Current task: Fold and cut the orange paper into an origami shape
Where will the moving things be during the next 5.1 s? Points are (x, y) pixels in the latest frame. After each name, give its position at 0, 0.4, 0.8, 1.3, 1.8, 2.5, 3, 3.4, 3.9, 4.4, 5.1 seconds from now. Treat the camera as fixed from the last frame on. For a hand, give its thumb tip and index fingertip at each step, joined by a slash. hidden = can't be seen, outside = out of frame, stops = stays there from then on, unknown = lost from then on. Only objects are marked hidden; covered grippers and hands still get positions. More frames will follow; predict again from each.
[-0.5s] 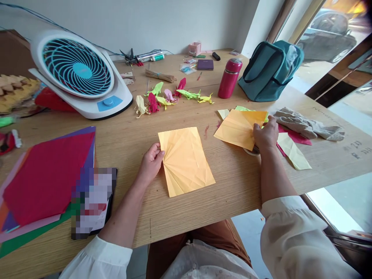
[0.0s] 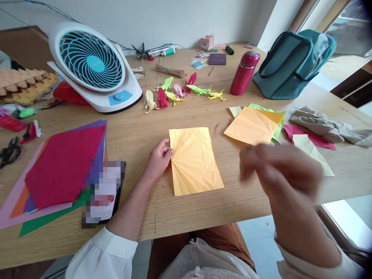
creased orange paper sheet: (195, 160) (192, 159) (190, 157) (194, 155) (196, 155) (195, 161) (201, 164) (196, 159) (201, 142) (228, 121) (226, 125)
creased orange paper sheet: (253, 126) (253, 126) (253, 126) (253, 126) (253, 126) (253, 126) (252, 125) (248, 126) (261, 129) (270, 143) (213, 170)
left hand: (177, 150)/(175, 142) (173, 149)/(170, 140) (170, 152)/(164, 141) (185, 165)/(186, 164) (184, 164)/(185, 166) (182, 173)/(188, 172) (183, 176)/(190, 176) (187, 177)/(195, 170) (195, 154)/(199, 157) (213, 132)/(222, 130) (201, 185)/(203, 173)

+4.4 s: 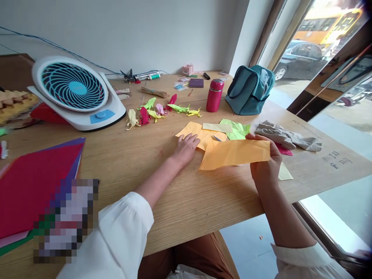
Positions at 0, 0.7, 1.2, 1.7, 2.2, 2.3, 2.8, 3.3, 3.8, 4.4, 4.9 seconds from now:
creased orange paper sheet: (234, 153) (178, 182) (166, 181) (172, 179) (167, 184) (166, 184) (168, 180) (168, 176) (167, 189) (167, 200) (164, 188)
left hand: (190, 146)/(199, 144) (173, 198)/(174, 186) (145, 184)/(151, 183) (153, 197)/(172, 185) (157, 200)/(166, 191) (157, 199)/(166, 192) (155, 196)/(167, 189) (142, 188)/(156, 175) (152, 200)/(172, 196) (162, 213)/(176, 209) (177, 203)/(175, 204)
right hand: (256, 143)/(254, 138) (188, 195)/(180, 189) (181, 190)/(169, 183) (183, 190)/(173, 185) (205, 172)/(192, 168) (206, 173)/(191, 169) (198, 173)/(187, 163) (201, 181)/(190, 178) (201, 185)/(189, 179) (202, 208)/(189, 202) (201, 199)/(198, 201)

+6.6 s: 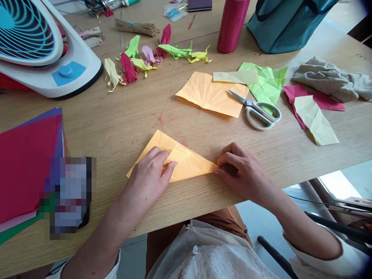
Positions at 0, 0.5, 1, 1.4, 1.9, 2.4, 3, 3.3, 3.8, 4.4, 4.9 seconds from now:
creased orange paper sheet: (176, 161) (172, 162) (169, 163) (169, 160) (147, 158) (143, 172) (150, 181) stops
left hand: (171, 162)/(167, 170) (166, 162)/(158, 175) (164, 163)/(155, 175) (162, 159)/(161, 145) (160, 152)/(158, 154) (155, 149)/(152, 155) (161, 151)/(155, 162) (163, 152)/(156, 164) (161, 152)/(154, 164) stops
right hand: (216, 167)/(221, 170) (213, 166)/(217, 168) (203, 169)/(212, 170) (195, 167)/(204, 170) (175, 153)/(179, 152) (172, 141)/(174, 128) (167, 140)/(172, 144) (171, 133)/(179, 140) (174, 132)/(174, 137) (177, 127)/(172, 136) (179, 127)/(177, 133)

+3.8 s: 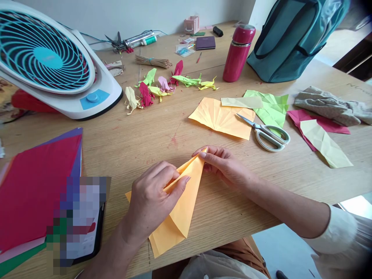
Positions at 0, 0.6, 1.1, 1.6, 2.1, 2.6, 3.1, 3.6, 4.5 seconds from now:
right hand: (197, 156)/(194, 160) (199, 152)/(191, 158) (200, 151)/(197, 156) (202, 151)/(198, 155) (203, 150)/(198, 153) (204, 150)/(199, 153) (204, 149)/(200, 154) (203, 149)/(200, 155) (205, 146)/(201, 150)

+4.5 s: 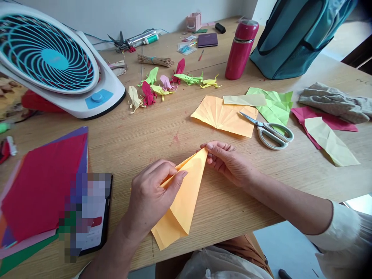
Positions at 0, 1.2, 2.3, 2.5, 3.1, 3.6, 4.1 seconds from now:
creased orange paper sheet: (178, 198) (178, 189) (179, 187) (179, 187) (178, 189) (176, 200) (186, 210)
left hand: (180, 171)/(176, 181) (173, 166)/(169, 173) (173, 167)/(172, 151) (173, 168)/(172, 152) (172, 168)/(176, 166) (176, 175)/(176, 178) (191, 187)/(189, 193)
right hand: (207, 144)/(203, 147) (210, 140)/(209, 142) (211, 141)/(208, 143) (210, 141)/(208, 142) (209, 142)/(208, 144) (218, 159)/(219, 166) (242, 197)/(237, 202)

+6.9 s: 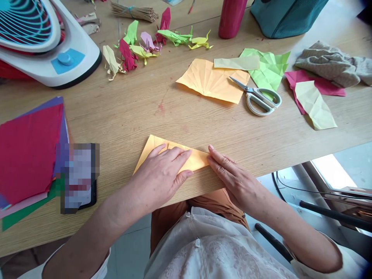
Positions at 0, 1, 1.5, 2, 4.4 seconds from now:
creased orange paper sheet: (167, 155) (169, 156) (171, 157) (171, 157) (169, 170)
left hand: (191, 169)/(192, 155) (172, 162)/(192, 156) (171, 162)/(189, 158) (170, 163)/(189, 160) (167, 155)/(185, 161)
right hand: (227, 178)/(207, 159) (220, 186)/(200, 164) (210, 194)/(199, 165) (214, 195)/(196, 171) (181, 202)/(182, 165)

